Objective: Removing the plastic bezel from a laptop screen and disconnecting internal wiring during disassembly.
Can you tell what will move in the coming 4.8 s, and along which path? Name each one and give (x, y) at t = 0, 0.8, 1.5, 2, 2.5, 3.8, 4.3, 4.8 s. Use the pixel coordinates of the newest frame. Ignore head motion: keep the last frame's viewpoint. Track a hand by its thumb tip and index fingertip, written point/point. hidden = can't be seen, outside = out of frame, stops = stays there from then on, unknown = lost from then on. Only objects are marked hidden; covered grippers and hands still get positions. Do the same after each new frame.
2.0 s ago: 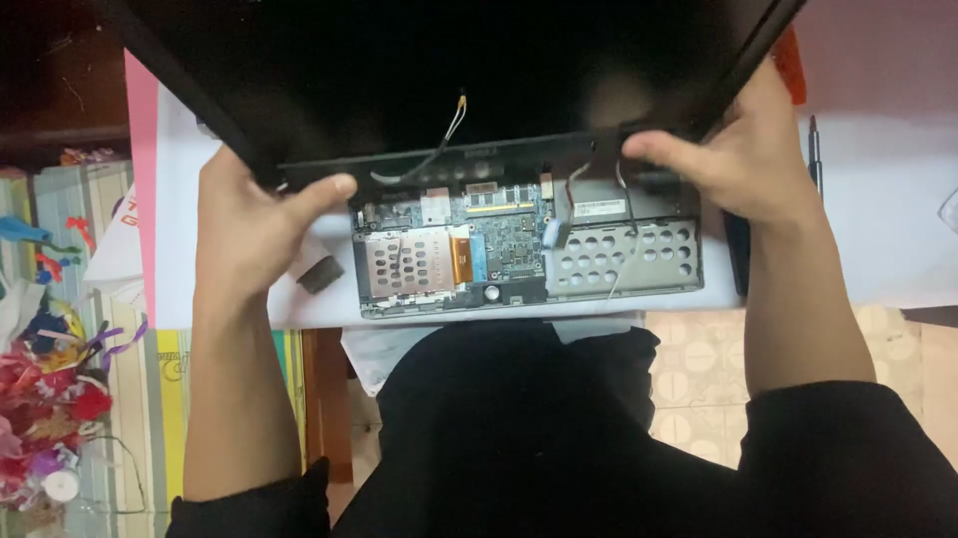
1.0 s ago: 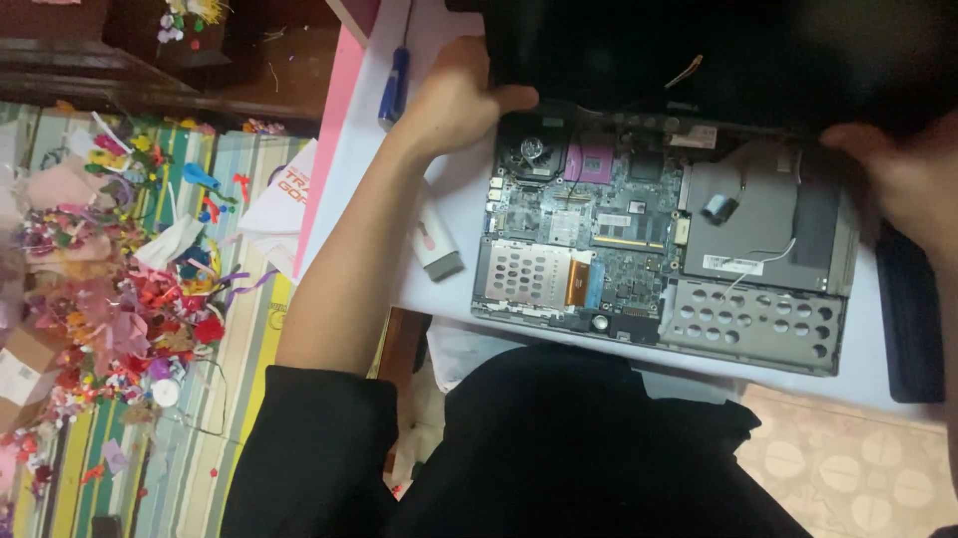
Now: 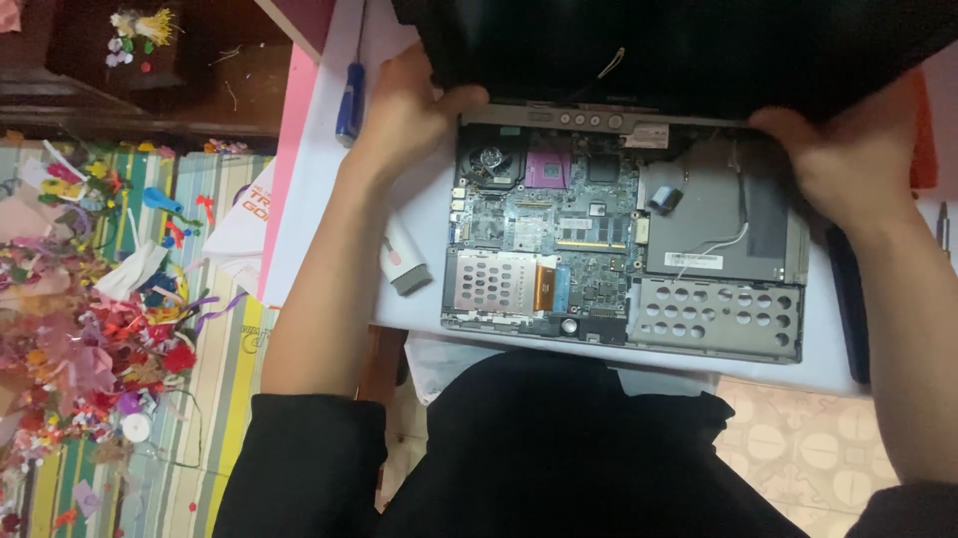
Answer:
black Dell laptop screen with dangling cables: (644, 45) (657, 67) (794, 96) (847, 128) (852, 124) (697, 156) (738, 140) (721, 135)
long plastic hinge cover strip with buttons: (611, 121) (648, 245) (653, 273) (632, 280) (642, 275) (638, 267) (625, 266) (600, 265)
left hand: (479, 91)/(459, 72) (492, 130)/(472, 112) (508, 120)/(498, 73) (549, 170)/(534, 106) (537, 163)/(515, 163) (483, 218)/(468, 252) (490, 244)/(488, 220) (492, 250)/(487, 238)
right hand: (759, 111)/(800, 107) (870, 121)/(905, 94) outside outside outside (935, 268)/(929, 228) outside/(947, 219) (943, 265)/(916, 211)

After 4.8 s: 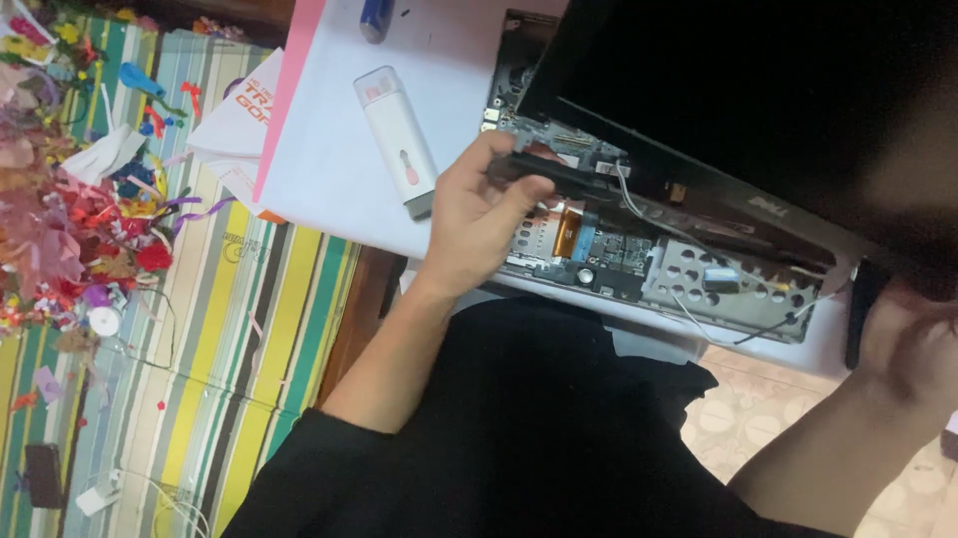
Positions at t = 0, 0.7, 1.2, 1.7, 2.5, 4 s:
black Dell laptop screen with dangling cables: (786, 102) (777, 96) (784, 96) (792, 99) (813, 111) (767, 111)
long plastic hinge cover strip with buttons: (663, 214) (672, 197) (673, 210) (664, 188) (586, 195) (625, 202)
left hand: (548, 181)/(541, 167) (578, 159)/(574, 132) (558, 155)/(564, 136) (553, 174)/(538, 163) (541, 230)/(523, 206) (545, 169)/(538, 127)
right hand: outside (949, 264)/(948, 203) outside outside (935, 331)/(949, 238) (928, 249)/(927, 185)

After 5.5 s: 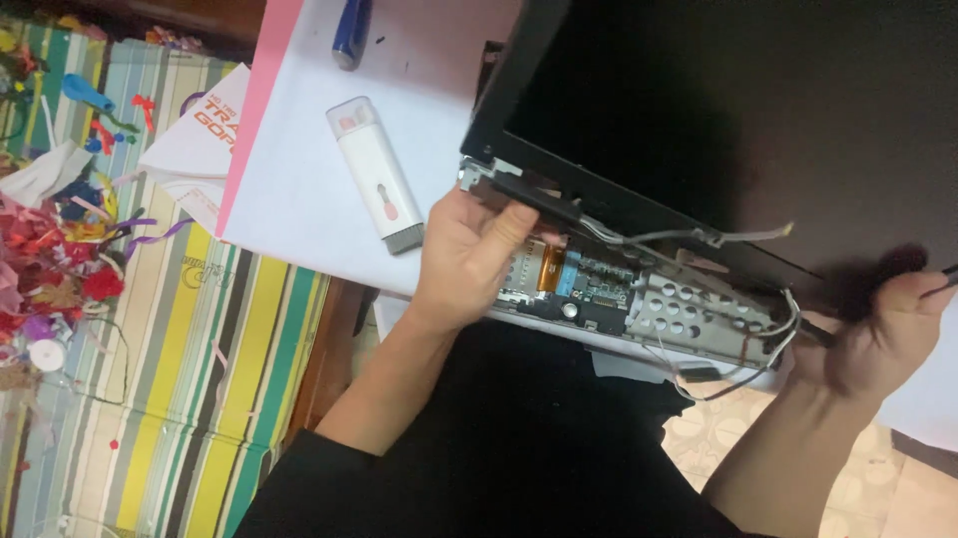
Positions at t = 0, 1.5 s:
black Dell laptop screen with dangling cables: (748, 120) (724, 137)
left hand: (536, 207)/(555, 198) (510, 194)/(517, 153)
right hand: (932, 266)/(930, 241) (910, 302)/(903, 243)

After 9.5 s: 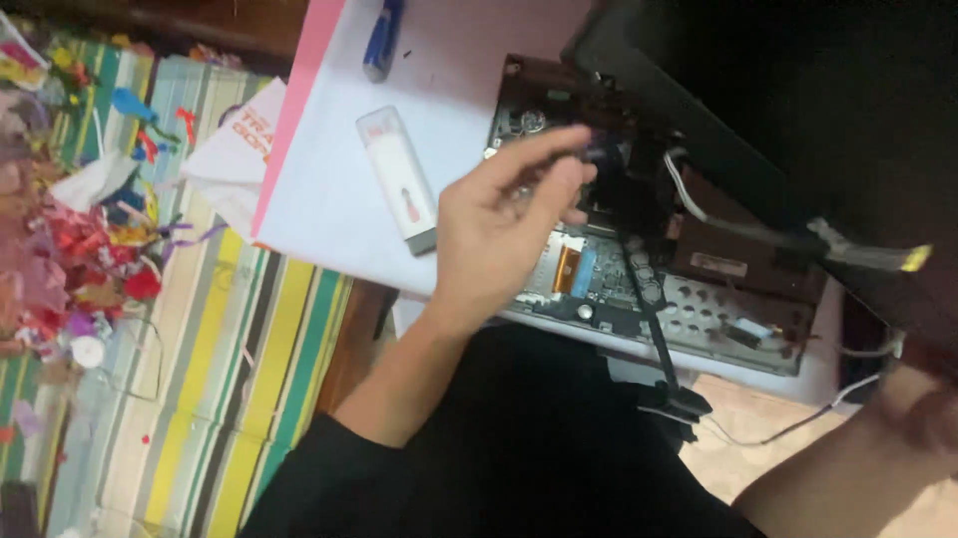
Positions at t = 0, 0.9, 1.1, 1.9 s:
black Dell laptop screen with dangling cables: (831, 105) (902, 180) (925, 180) (876, 173)
long plastic hinge cover strip with buttons: (644, 287) (731, 334) hidden hidden
left hand: (577, 176)/(584, 133) (768, 440)/(799, 439) (840, 415)/(863, 414) (840, 360)/(814, 328)

